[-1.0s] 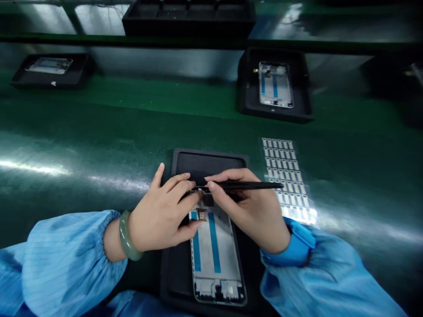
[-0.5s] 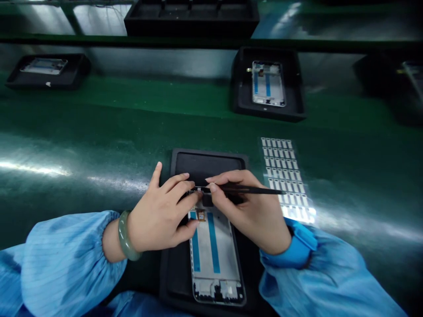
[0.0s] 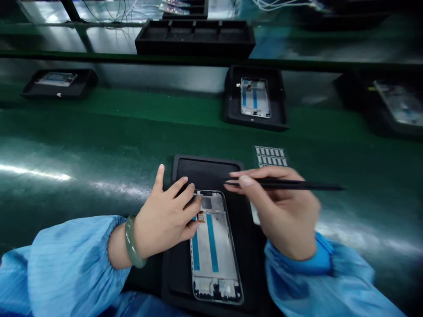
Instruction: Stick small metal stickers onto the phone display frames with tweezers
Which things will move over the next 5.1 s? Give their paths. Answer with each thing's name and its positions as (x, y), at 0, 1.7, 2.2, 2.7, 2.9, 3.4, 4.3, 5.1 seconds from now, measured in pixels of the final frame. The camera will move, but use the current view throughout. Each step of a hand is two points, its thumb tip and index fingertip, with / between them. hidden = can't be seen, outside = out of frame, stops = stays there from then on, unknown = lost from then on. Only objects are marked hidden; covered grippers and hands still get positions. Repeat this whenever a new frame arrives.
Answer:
black tweezers: (284, 184) hidden hidden hidden (397, 213) (356, 212) (326, 217) (268, 187)
black tray with phone display frame: (255, 97) (255, 97) (255, 97) (237, 89) (232, 90) (223, 161) (206, 232) (206, 232)
small metal sticker: hidden hidden hidden hidden hidden hidden (283, 230) (214, 203)

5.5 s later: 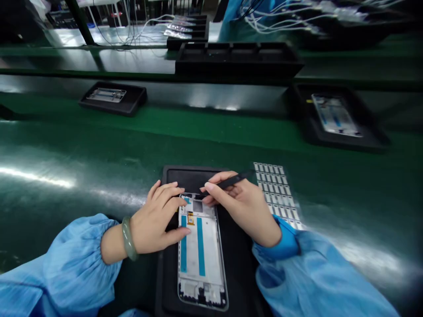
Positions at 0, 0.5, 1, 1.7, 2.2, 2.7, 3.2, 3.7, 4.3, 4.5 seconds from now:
black tweezers: (226, 183) (221, 185) (221, 187) (228, 190) (223, 192) (222, 193) (220, 192) (221, 193) (221, 196) (219, 197)
right hand: (204, 183)/(209, 182) (200, 186)/(205, 186) (199, 188)/(203, 186) (203, 191)/(204, 184) (201, 192)/(199, 186) (200, 192)/(199, 186) (200, 192)/(198, 186) (199, 193)/(199, 187) (199, 193)/(199, 190) (198, 194)/(198, 191)

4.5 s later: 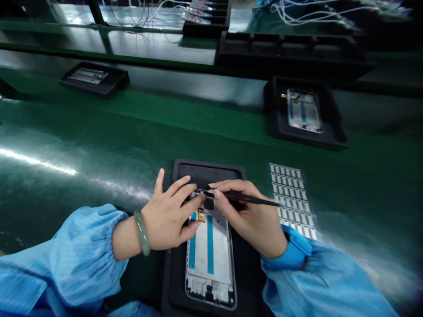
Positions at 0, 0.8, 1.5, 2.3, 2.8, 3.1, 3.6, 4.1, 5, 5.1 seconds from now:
black tweezers: (241, 197) (237, 194) (235, 195) (234, 194) (231, 188) (237, 184) (238, 187) (240, 190) stops
right hand: (216, 192)/(217, 189) (214, 188)/(213, 186) (211, 190)/(211, 187) (209, 189)/(210, 187) (208, 185)/(208, 183) (213, 181)/(216, 182) (213, 185)/(215, 184) stops

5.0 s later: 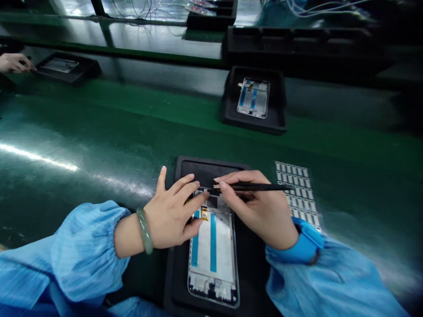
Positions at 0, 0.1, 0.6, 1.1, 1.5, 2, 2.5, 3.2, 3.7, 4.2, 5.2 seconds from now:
black tweezers: (250, 187) (250, 187) (243, 190) (255, 189) (251, 186) (246, 188) (421, 198) outside outside outside outside
black tray with phone display frame: (213, 240) (213, 240) (213, 240) (213, 240) (213, 240) (213, 240) (214, 233) (124, 114) (131, 77) stops
black tray with phone display frame: (254, 99) (254, 99) (254, 99) (254, 99) (254, 99) (254, 99) (254, 99) (254, 99) (254, 99) (260, 89) (222, 195)
left hand: (201, 218)/(208, 195) (202, 219)/(209, 195) (201, 218)/(209, 194) (202, 218)/(209, 194) (201, 219)/(209, 195) (201, 218)/(209, 196) (239, 233)/(227, 209) (135, 133)/(132, 129) (152, 101)/(147, 83) (208, 122)/(206, 118) (186, 225)/(187, 228)
right hand: (220, 184)/(222, 183) (220, 184)/(221, 183) (218, 185)/(218, 184) (220, 185)/(223, 184) (219, 184)/(221, 182) (219, 185)/(219, 185) (319, 173)/(328, 174) (411, 231)/(404, 232) (375, 220)/(375, 223) (382, 226)/(378, 228) outside/(376, 236)

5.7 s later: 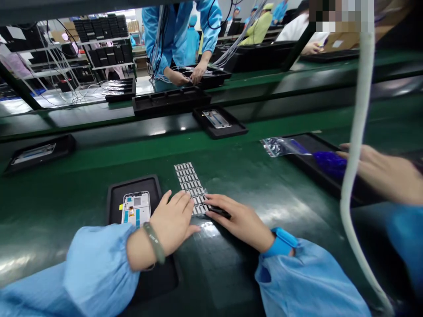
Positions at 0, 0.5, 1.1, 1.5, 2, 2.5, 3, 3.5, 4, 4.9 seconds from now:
black tweezers: (219, 211) (222, 217) (225, 210) (229, 207) (233, 205) (234, 203) (233, 202) (231, 204) (235, 209) (250, 196)
clear sheet of metal stickers: (192, 188) (193, 192) (197, 200) (196, 202) (199, 205) (200, 207) (200, 206) (199, 207) (204, 206) (198, 191)
left hand: (200, 229)/(196, 203) (201, 215)/(202, 213) (200, 210)/(199, 214) (201, 209)/(199, 213) (202, 209)/(200, 211) (201, 206)/(203, 207) (203, 211)/(206, 210) (204, 209)/(202, 210) (204, 211)/(203, 212) (201, 222)/(207, 213)
right hand: (210, 212)/(203, 202) (212, 216)/(205, 212) (210, 209)/(212, 215) (212, 207)/(212, 213) (211, 209)/(213, 214) (212, 206)/(212, 208) (211, 206)/(212, 208) (213, 206)/(213, 210) (211, 209)/(213, 214) (248, 187)/(237, 196)

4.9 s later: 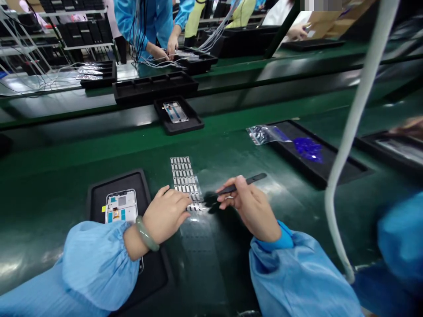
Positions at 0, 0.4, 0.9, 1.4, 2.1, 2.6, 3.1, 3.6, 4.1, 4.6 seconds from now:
black tweezers: (237, 186) (228, 193) (225, 193) (227, 193) (226, 195) (223, 188) (161, 186) (138, 182) (138, 188) (138, 189)
black tray with phone display frame: (127, 236) (127, 236) (127, 236) (127, 236) (127, 236) (127, 236) (125, 235) (135, 246) stops
small metal sticker: hidden hidden hidden hidden (204, 211) (197, 199) (132, 209) (113, 201) (115, 207) (114, 207)
left hand: (190, 215)/(195, 204) (197, 218)/(197, 201) (199, 216)/(197, 202) (202, 214)/(201, 202) (202, 213)/(202, 204) (196, 205)/(195, 205) (133, 226)/(132, 204) (126, 249)/(119, 217) stops
right hand: (235, 177)/(224, 187) (211, 190)/(218, 193) (209, 188)/(217, 193) (211, 188)/(218, 193) (210, 190)/(216, 192) (207, 183)/(213, 184) (141, 191)/(151, 190) (119, 187)/(131, 188) (122, 196)/(129, 196) (121, 196)/(128, 197)

